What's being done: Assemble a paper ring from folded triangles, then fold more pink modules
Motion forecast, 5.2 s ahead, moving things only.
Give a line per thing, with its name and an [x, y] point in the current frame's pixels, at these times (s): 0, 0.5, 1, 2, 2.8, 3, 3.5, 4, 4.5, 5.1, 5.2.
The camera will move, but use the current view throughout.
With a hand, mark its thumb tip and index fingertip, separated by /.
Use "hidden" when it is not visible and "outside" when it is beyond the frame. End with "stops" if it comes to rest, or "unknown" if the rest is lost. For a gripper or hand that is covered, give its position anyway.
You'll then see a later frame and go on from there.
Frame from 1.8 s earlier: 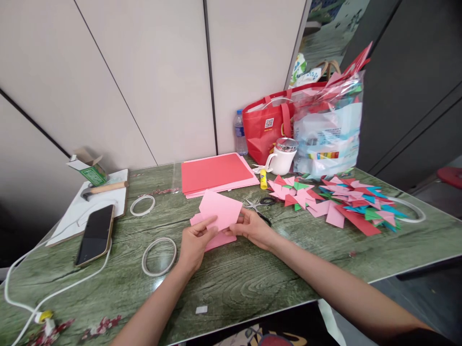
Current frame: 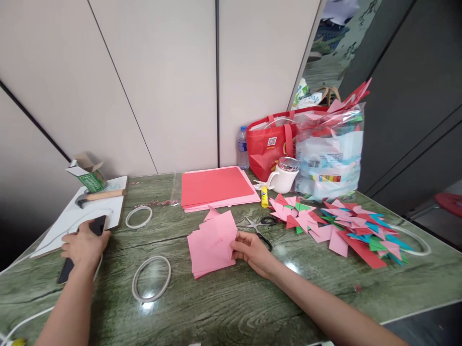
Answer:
pink origami paper square: [220, 236] [226, 228] [226, 235] [221, 237] [232, 238] [232, 237] [231, 235] [232, 233] stops
left hand: [110, 227]/[91, 224] [198, 236]/[199, 230] [219, 248]/[219, 253] [213, 239]/[215, 228] [224, 246]/[224, 231] [228, 251]/[227, 231] [228, 249]/[225, 232] [228, 251]/[226, 232] [231, 253]/[228, 232] [229, 253]/[231, 240] [228, 253]/[230, 240]
right hand: [230, 245]/[231, 246] [232, 242]/[230, 232] [231, 245]/[231, 230] [235, 241]/[229, 224] [229, 250]/[233, 248] [230, 247]/[235, 245] [228, 252]/[232, 247] stops

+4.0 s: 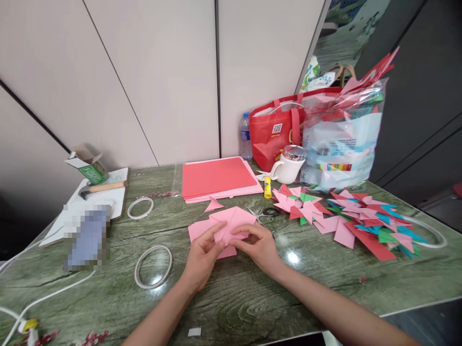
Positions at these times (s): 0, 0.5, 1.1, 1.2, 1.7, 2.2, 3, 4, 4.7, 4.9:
pink origami paper square: [232, 224] [232, 224] [232, 223] [231, 222] [229, 224] [229, 225] [217, 219] [222, 227] [220, 231] [222, 232]
left hand: [228, 242]/[226, 222] [230, 244]/[228, 222] [228, 243]/[231, 231] [228, 243]/[230, 230] [228, 244]/[228, 229] [226, 243]/[226, 229] [210, 237]/[213, 223] [216, 234]/[217, 219] stops
right hand: [229, 241]/[231, 235] [229, 240]/[233, 234] [229, 240]/[231, 234] [230, 238]/[231, 234] [229, 241]/[230, 236] [233, 238]/[230, 233] [245, 224]/[240, 222] [237, 233]/[228, 229] [230, 246]/[226, 238] [229, 250]/[227, 239]

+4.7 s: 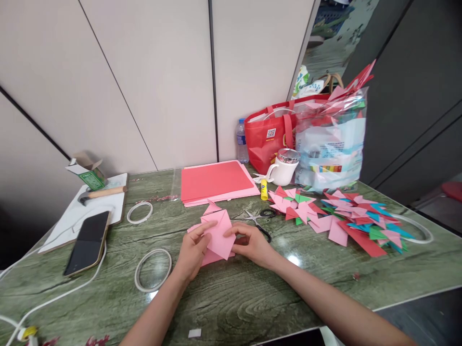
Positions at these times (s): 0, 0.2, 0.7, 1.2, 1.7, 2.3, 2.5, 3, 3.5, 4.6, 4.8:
left hand: [216, 235]/[217, 224] [218, 236]/[218, 222] [222, 241]/[217, 220] [222, 241]/[221, 220] [228, 244]/[222, 224] [221, 239]/[220, 221] [226, 243]/[222, 221] [230, 245]/[223, 221] [228, 245]/[222, 222] [229, 245]/[228, 232] [226, 243]/[225, 230]
right hand: [228, 247]/[224, 240] [227, 251]/[225, 240] [227, 258]/[226, 245] [228, 238]/[233, 240] [229, 238]/[233, 236] [230, 236]/[227, 234] [230, 237]/[228, 233] [229, 239]/[228, 232] [229, 240]/[228, 233] [230, 239]/[234, 236] [232, 235]/[235, 225]

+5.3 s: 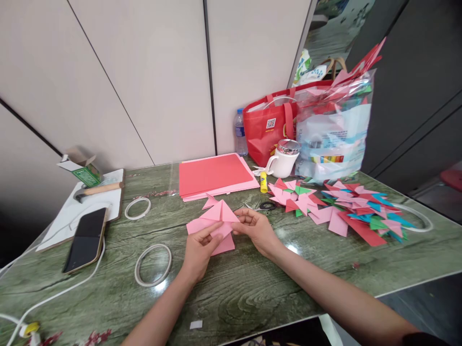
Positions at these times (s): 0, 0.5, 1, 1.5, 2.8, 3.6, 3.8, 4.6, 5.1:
pink origami paper square: [220, 218] [222, 219] [221, 219] [218, 218] [224, 225] [225, 231] [224, 231] [225, 234] [228, 237]
left hand: [225, 237]/[223, 224] [226, 239]/[224, 225] [226, 238]/[224, 224] [223, 236]/[221, 221] [217, 229]/[216, 223] [221, 230]/[222, 228] [219, 230]/[216, 222] [222, 233]/[216, 216] [226, 236]/[221, 221]
right hand: [233, 226]/[236, 216] [228, 240]/[229, 222] [229, 236]/[229, 224] [233, 226]/[228, 220] [229, 232]/[227, 223] [227, 238]/[224, 226] [227, 236]/[225, 227] [226, 243]/[227, 232] [229, 232]/[231, 223]

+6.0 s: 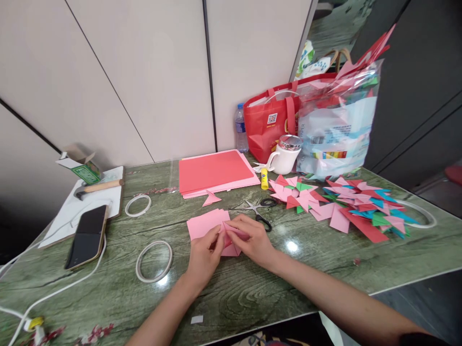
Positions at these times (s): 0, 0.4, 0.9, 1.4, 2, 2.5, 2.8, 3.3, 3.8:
left hand: [226, 237]/[228, 229] [224, 239]/[227, 229] [224, 234]/[228, 226] [224, 229]/[227, 232] [227, 232]/[221, 247] [233, 238]/[222, 246] [232, 238]/[219, 249] stops
right hand: [231, 231]/[220, 224] [231, 234]/[218, 223] [230, 234]/[221, 223] [227, 230]/[225, 227] [230, 232]/[228, 225] [229, 236]/[227, 228] stops

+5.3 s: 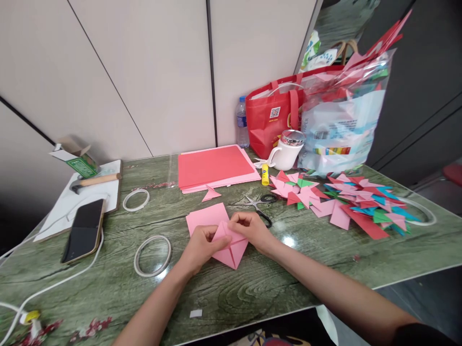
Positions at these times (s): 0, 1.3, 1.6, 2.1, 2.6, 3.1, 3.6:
pink origami paper square: [230, 245] [217, 236] [224, 222] [224, 223] [223, 224] [226, 228] [226, 227]
left hand: [234, 237]/[227, 243] [209, 215]/[208, 222] [220, 221]/[225, 218] [222, 225]/[226, 220] [218, 221]/[222, 222] [215, 216]/[223, 223] [223, 227]/[222, 229]
right hand: [228, 226]/[232, 231] [227, 233]/[229, 222] [231, 221]/[231, 214] [230, 230]/[227, 214] [228, 231]/[224, 216] [230, 223]/[226, 214] [230, 226]/[227, 212]

